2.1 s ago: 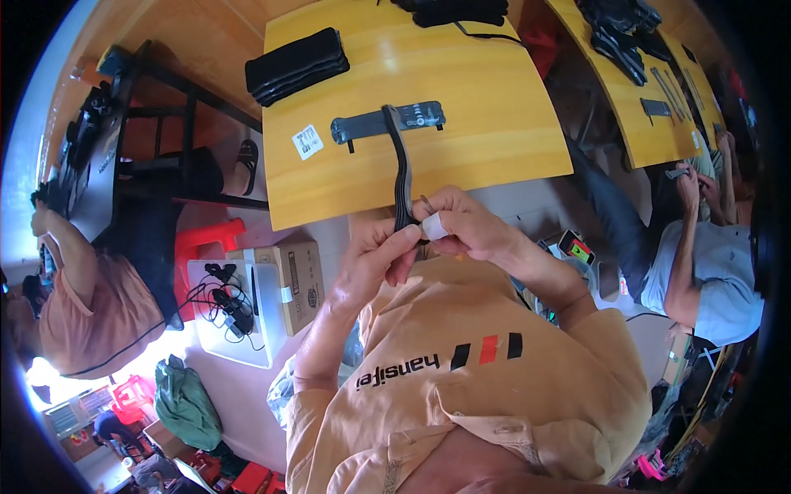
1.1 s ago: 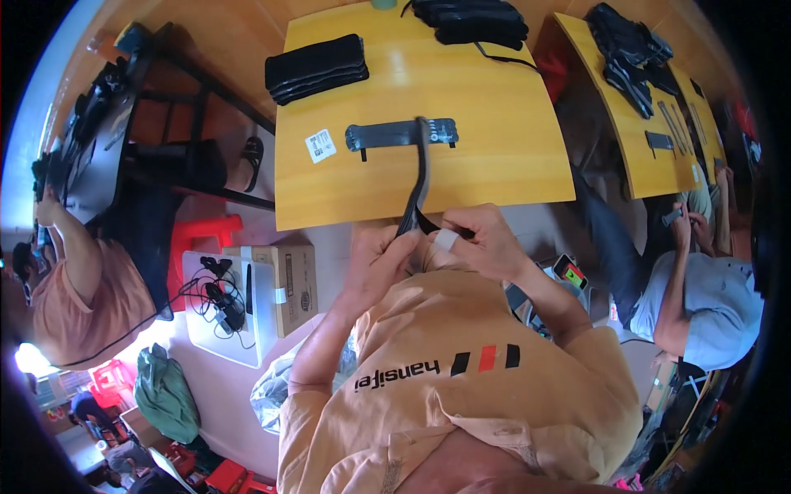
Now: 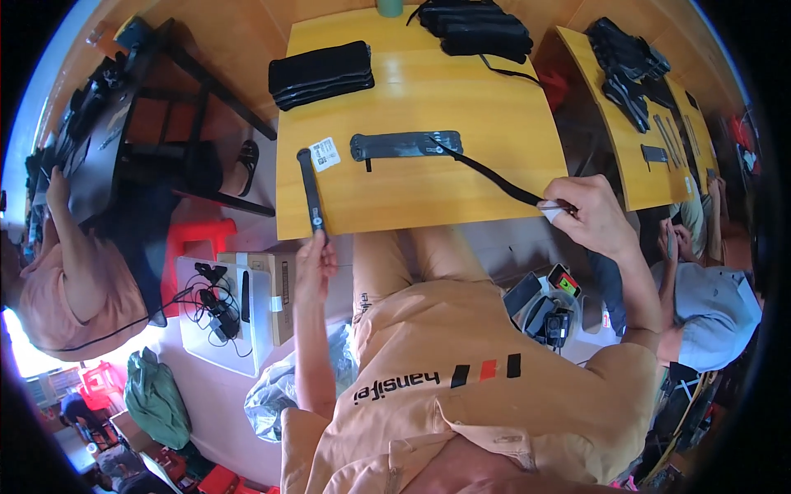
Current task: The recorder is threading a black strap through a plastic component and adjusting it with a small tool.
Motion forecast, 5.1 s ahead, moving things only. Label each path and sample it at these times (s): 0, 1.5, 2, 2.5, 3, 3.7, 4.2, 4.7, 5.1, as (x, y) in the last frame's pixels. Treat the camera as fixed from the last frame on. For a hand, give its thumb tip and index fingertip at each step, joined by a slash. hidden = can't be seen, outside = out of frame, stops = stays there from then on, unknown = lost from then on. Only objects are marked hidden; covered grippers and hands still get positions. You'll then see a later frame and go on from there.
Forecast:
black strap with white logo: (494, 178) (432, 217) (412, 165) stops
small awl with orange handle: (556, 207) (502, 199) (486, 157) (480, 153) stops
left hand: (315, 232)/(326, 249) (404, 231)/(403, 228) (362, 168)/(362, 171) (359, 163)/(356, 164) stops
right hand: (552, 211)/(558, 207) (478, 208)/(474, 205) (467, 162)/(464, 162) (463, 156)/(462, 154) stops

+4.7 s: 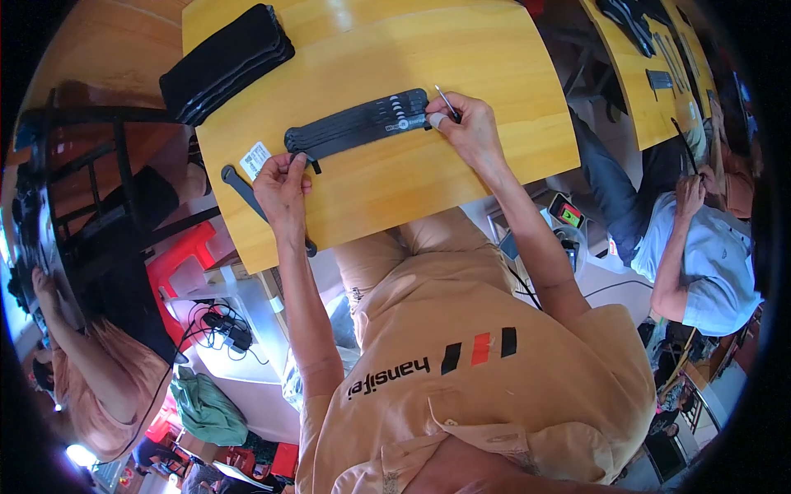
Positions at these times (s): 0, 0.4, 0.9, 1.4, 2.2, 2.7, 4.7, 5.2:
black strap bundle with white logo: (253, 199) (253, 199) (253, 199) (253, 199) (253, 199) (253, 199) (286, 219) (270, 245)
small awl with orange handle: (450, 107) (450, 108) (448, 107) (448, 106) (441, 99) (460, 99) (399, 249) (400, 275)
left hand: (301, 154)/(298, 159) (301, 154)/(299, 160) (302, 154)/(299, 160) (302, 151)/(298, 157) (298, 148)/(282, 153) (347, 134)/(312, 109) (331, 252)/(337, 227) (338, 276)/(329, 248)
right hand: (434, 115)/(432, 112) (435, 116)/(433, 112) (433, 115)/(432, 113) (433, 113)/(433, 110) (432, 105)/(433, 105) (441, 92)/(437, 95) (411, 259)/(380, 239) (426, 270)/(381, 253)

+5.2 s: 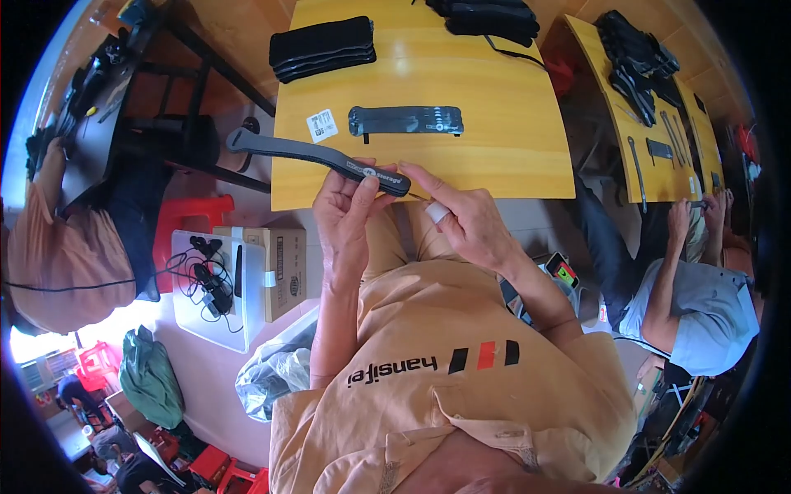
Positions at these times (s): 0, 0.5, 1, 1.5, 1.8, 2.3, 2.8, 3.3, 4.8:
black strap bundle with white logo: (321, 154) (314, 157) (313, 163) (319, 154) (327, 139) (318, 157) (328, 147) (336, 146) (403, 195)
small awl with orange handle: (418, 195) (420, 192) (423, 189) (422, 198) (410, 199) (403, 206) (401, 200) (411, 218) hidden
left hand: (371, 177)/(370, 161) (383, 179)/(372, 161) (385, 180)/(375, 163) (382, 179)/(376, 164) (381, 174)/(384, 169) (385, 189)/(393, 200) (383, 186)/(387, 206) (392, 192)/(390, 216) (394, 234)/(379, 263)
right hand: (437, 205)/(412, 162) (437, 202)/(411, 160) (437, 202)/(412, 163) (437, 202)/(408, 174) (427, 205)/(395, 177) (415, 204)/(392, 180) (410, 204)/(389, 179) (411, 211)/(385, 191) (413, 236)/(430, 249)

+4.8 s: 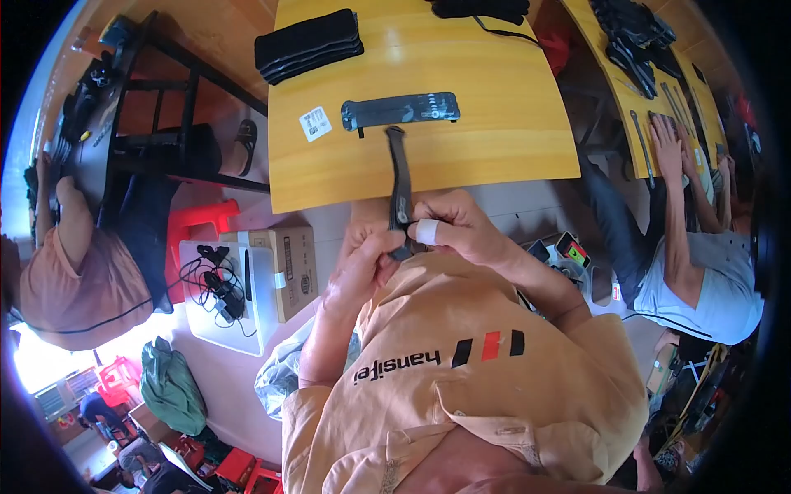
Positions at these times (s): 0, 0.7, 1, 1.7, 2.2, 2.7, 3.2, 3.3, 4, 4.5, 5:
black strap bundle with white logo: (400, 191) (360, 290) (274, 211) (289, 197) (284, 190) (299, 174) stops
black strap with white logo: (403, 188) (583, 94) (578, 85) (528, 101) (513, 117) (527, 144) (440, 174) (429, 170) (404, 129) stops
small awl with orange handle: hidden (615, 116) (646, 117) (627, 124) (614, 126) (594, 140) (532, 134) (526, 133) (484, 116) stops
left hand: (395, 231)/(382, 261) (290, 355)/(293, 357) (276, 265)/(277, 279) (322, 201)/(331, 216) (324, 205)/(292, 200) (324, 194)/(290, 167) (411, 198)/(409, 196) (386, 191)/(386, 191) (349, 135)/(348, 134) stops
right hand: (414, 232)/(434, 244) (626, 72)/(623, 87) (643, 80)/(639, 92) (607, 104)/(604, 90) (590, 113)/(587, 101) (571, 147)/(557, 130) (502, 153)/(493, 137) (496, 152)/(490, 140) (460, 123)/(460, 119) stops

